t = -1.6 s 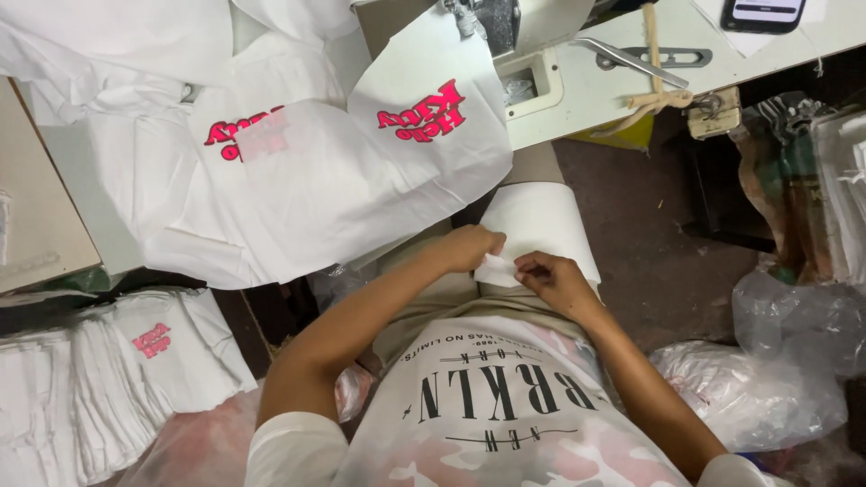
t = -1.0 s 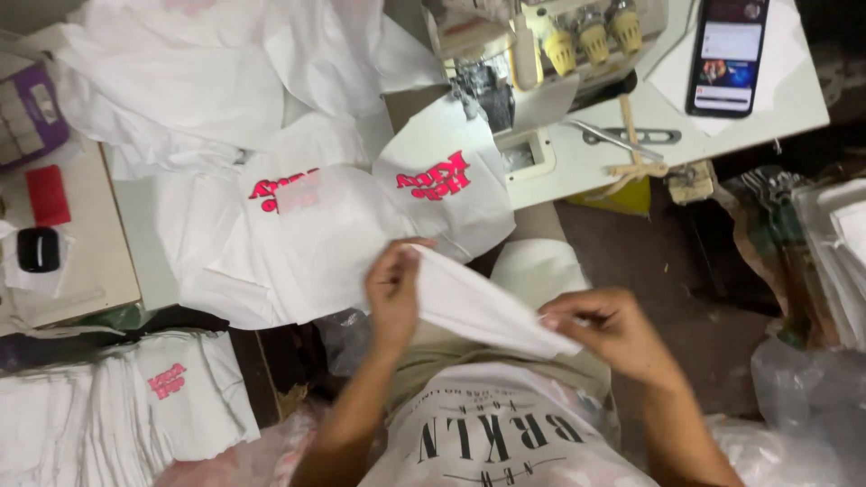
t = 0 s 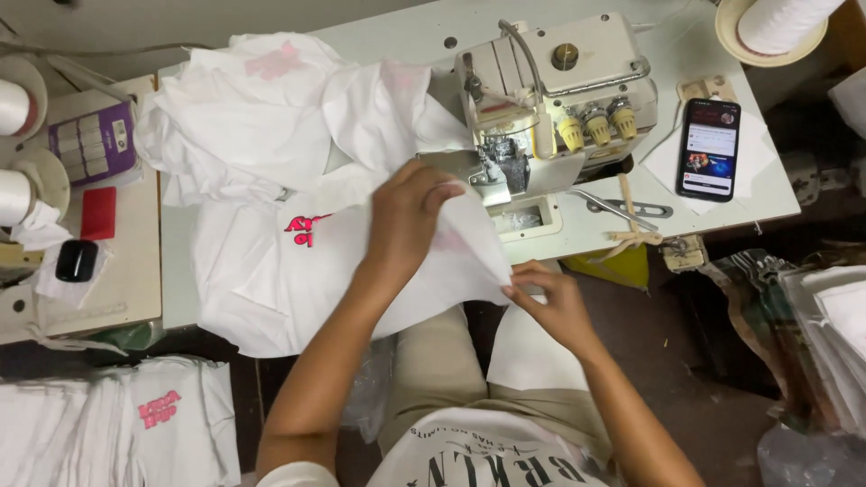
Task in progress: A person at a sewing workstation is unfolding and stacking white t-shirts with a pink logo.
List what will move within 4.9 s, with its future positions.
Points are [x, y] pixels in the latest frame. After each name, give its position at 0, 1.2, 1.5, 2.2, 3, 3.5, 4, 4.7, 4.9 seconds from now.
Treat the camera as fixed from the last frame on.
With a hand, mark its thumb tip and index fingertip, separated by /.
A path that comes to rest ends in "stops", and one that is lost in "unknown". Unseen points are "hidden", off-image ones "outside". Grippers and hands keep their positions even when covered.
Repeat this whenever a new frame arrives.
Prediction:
white shirt panel with pink logo: [440, 264] [444, 261] [441, 233] [450, 217] [414, 180] [388, 159] [390, 159] [390, 119] [390, 107]
plain white fabric piece: [460, 257] [457, 272] [466, 223] [463, 227] [470, 206] [444, 155] hidden hidden hidden
left hand: [458, 182]/[456, 183] [456, 152]/[450, 157] [476, 180]/[476, 174] [444, 144]/[432, 120] [474, 167]/[459, 132] [423, 114]/[405, 88] [387, 202]/[399, 216] unknown
right hand: [506, 291]/[505, 285] [514, 263]/[522, 249] [493, 225]/[496, 223] [498, 224]/[502, 224] [501, 232]/[498, 238] [503, 199]/[503, 224] [632, 221]/[650, 214] [588, 237]/[607, 218] [561, 243]/[580, 218]

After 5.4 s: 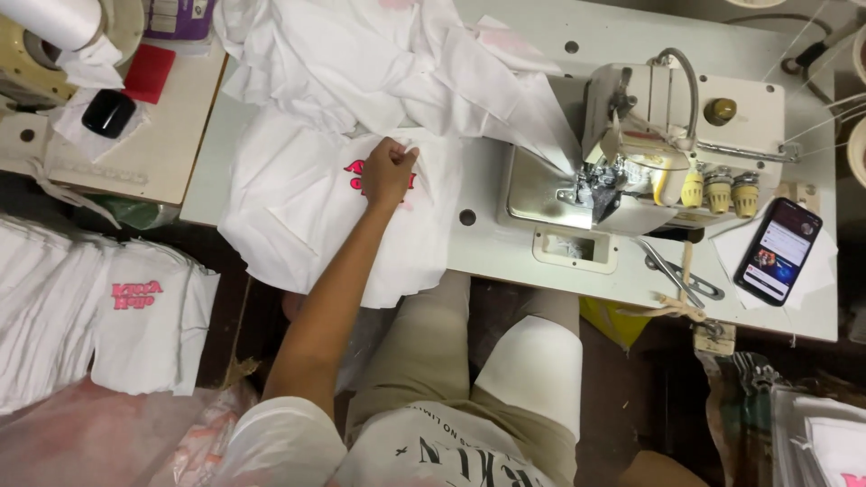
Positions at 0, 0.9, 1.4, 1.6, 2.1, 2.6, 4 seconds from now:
white shirt panel with pink logo: [365, 210] [491, 250] [559, 248] [540, 237] [555, 258] stops
plain white fabric piece: [534, 371] [534, 371] [534, 371] [534, 371] [549, 368] [551, 375] [519, 301]
left hand: [418, 156]/[407, 158] [530, 153]/[527, 137] [589, 219]/[588, 170] [567, 262]/[570, 235] [497, 386]/[493, 385] [501, 380]/[511, 373] [589, 195]/[578, 183]
right hand: [485, 245]/[529, 213] [480, 288]/[477, 290] [556, 310]/[555, 309] [557, 329]/[555, 328] [563, 383]/[558, 371] [536, 401]/[537, 390] [563, 333]/[564, 337]

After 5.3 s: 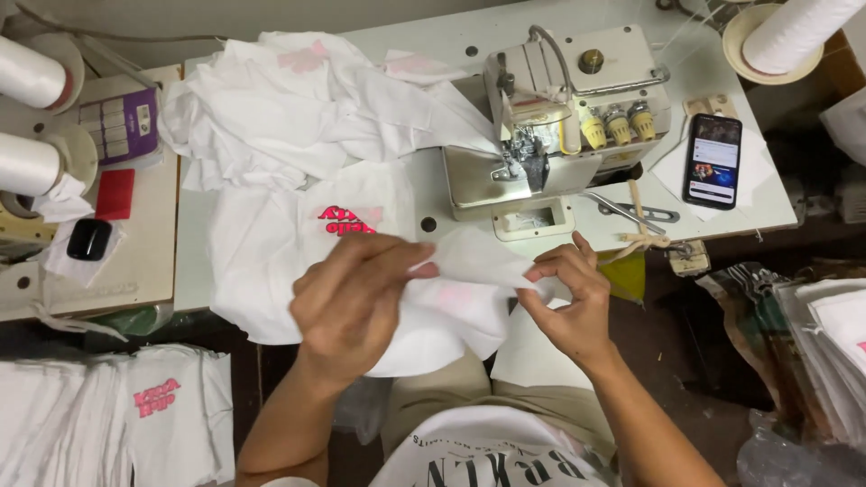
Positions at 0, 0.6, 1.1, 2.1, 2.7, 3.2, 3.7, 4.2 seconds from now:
white shirt panel with pink logo: [447, 298] [445, 307] [428, 300] [400, 284] [488, 257] [466, 257] [468, 227] [497, 220]
plain white fabric piece: [474, 271] [465, 299] [441, 290] [427, 273] [504, 243] [491, 253] [495, 217] [517, 216]
left hand: [390, 260]/[420, 252] [490, 238]/[504, 250] [433, 259]/[452, 258] [308, 238]/[330, 243] [404, 228]/[411, 221] [381, 181]/[401, 178] [500, 170]/[499, 164] [517, 187]/[513, 168]
right hand: [520, 285]/[530, 284] [486, 291]/[482, 292] [468, 310]/[467, 294] [526, 321]/[524, 304] [615, 265]/[621, 262] [595, 309]/[631, 281] [517, 238]/[527, 220] [542, 224]/[546, 220]

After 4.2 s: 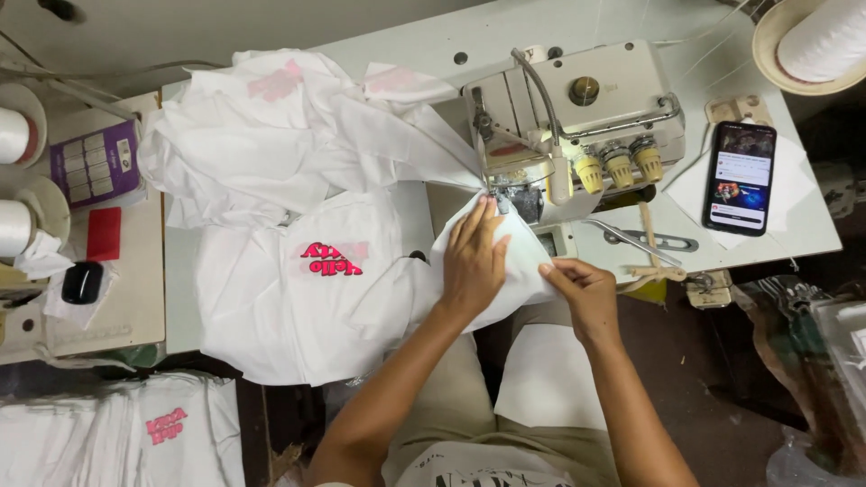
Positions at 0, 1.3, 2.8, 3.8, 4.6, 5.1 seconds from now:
white shirt panel with pink logo: [487, 264] [412, 206] [410, 128] stops
white shirt panel with pink logo: [311, 284] [311, 284] [313, 298] [443, 293] [442, 286] [442, 286]
plain white fabric piece: [507, 264] [473, 230] hidden hidden hidden hidden
left hand: [507, 232]/[502, 209] [471, 175]/[450, 136] [315, 246]/[307, 248] [499, 238]/[465, 197] [498, 403]/[500, 396] [520, 390]/[521, 387]
right hand: [538, 267]/[543, 261] [510, 242]/[511, 251] [360, 320]/[364, 283] [539, 313]/[540, 304] [541, 410]/[537, 400] [529, 435]/[530, 424]

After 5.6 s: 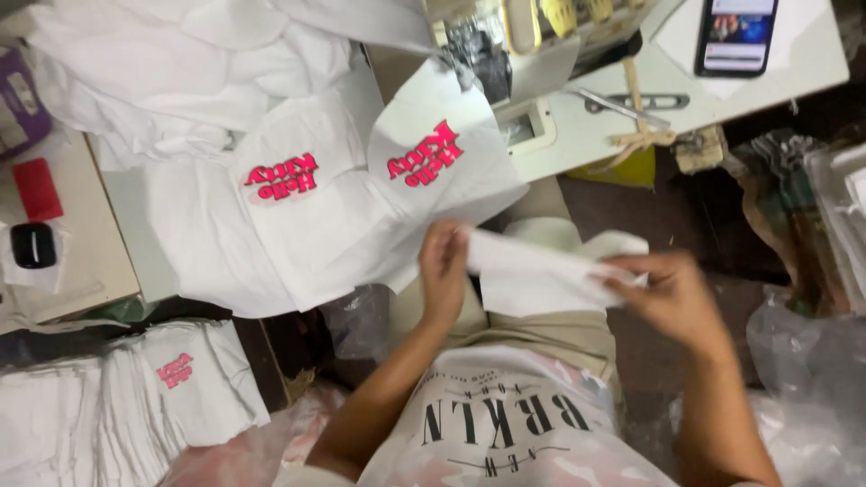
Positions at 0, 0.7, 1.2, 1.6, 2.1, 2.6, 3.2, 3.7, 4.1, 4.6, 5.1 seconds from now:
white shirt panel with pink logo: [413, 183] [434, 193] [426, 217] [401, 269] [373, 291] [427, 175] [441, 159] [406, 137] [366, 122] [330, 85] [331, 53]
plain white fabric piece: [541, 271] [441, 189] [437, 217] [374, 308] [285, 365] [444, 151] [456, 138] [426, 146] [437, 135] [400, 72] hidden
left hand: [463, 228]/[467, 229] [449, 84]/[426, 76] [412, 164]/[423, 162] [270, 229]/[264, 222] [185, 240]/[196, 251] [441, 83]/[432, 68] [443, 87]/[443, 66] [349, 157]/[327, 129] [447, 99]/[422, 55] [387, 15]/outside [308, 72]/[290, 64]
right hand: [607, 280]/[601, 265] [492, 174]/[493, 159] [509, 214]/[500, 205] [543, 268]/[548, 262] [533, 347]/[549, 325] [488, 167]/[502, 144] [501, 159]/[505, 153] [479, 152]/[483, 149] [485, 177]/[488, 177] [473, 104]/[480, 138] [531, 180]/[536, 211]

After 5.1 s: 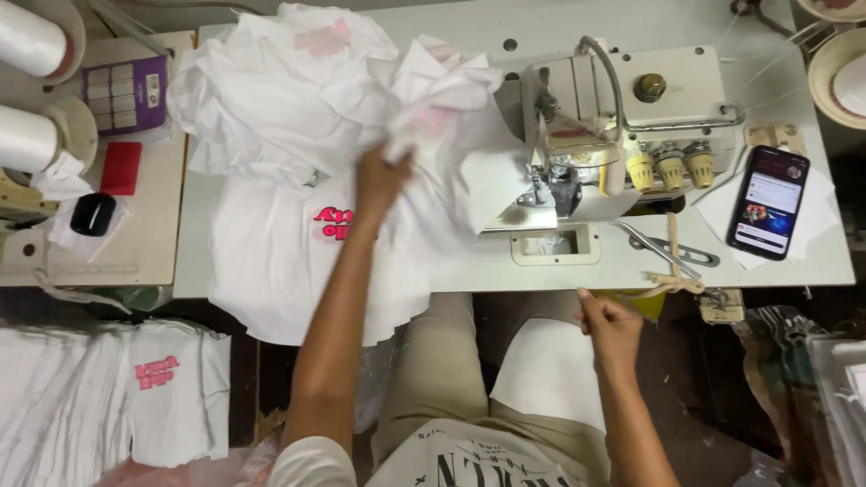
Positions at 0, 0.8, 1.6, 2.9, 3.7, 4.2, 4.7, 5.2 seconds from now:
white shirt panel with pink logo: [440, 142] [432, 159] stops
white shirt panel with pink logo: [311, 257] [319, 258] [453, 277] [466, 265] stops
plain white fabric piece: [548, 375] [548, 375] [548, 375] [560, 372] [559, 375] [557, 375] [560, 374] [539, 404]
left hand: [411, 148]/[396, 137] [352, 209]/[341, 213] [519, 221]/[521, 184] [501, 385]/[504, 381] [514, 385]/[518, 382] [498, 396]/[497, 396] [565, 358]/[564, 347] [479, 317]/[483, 320]
right hand: [578, 290]/[577, 319] [376, 291]/[391, 250] [528, 322]/[525, 324] [539, 404]/[536, 392] [563, 414]/[563, 394] [560, 405]/[557, 386] [569, 403]/[573, 381] [594, 433]/[587, 422]

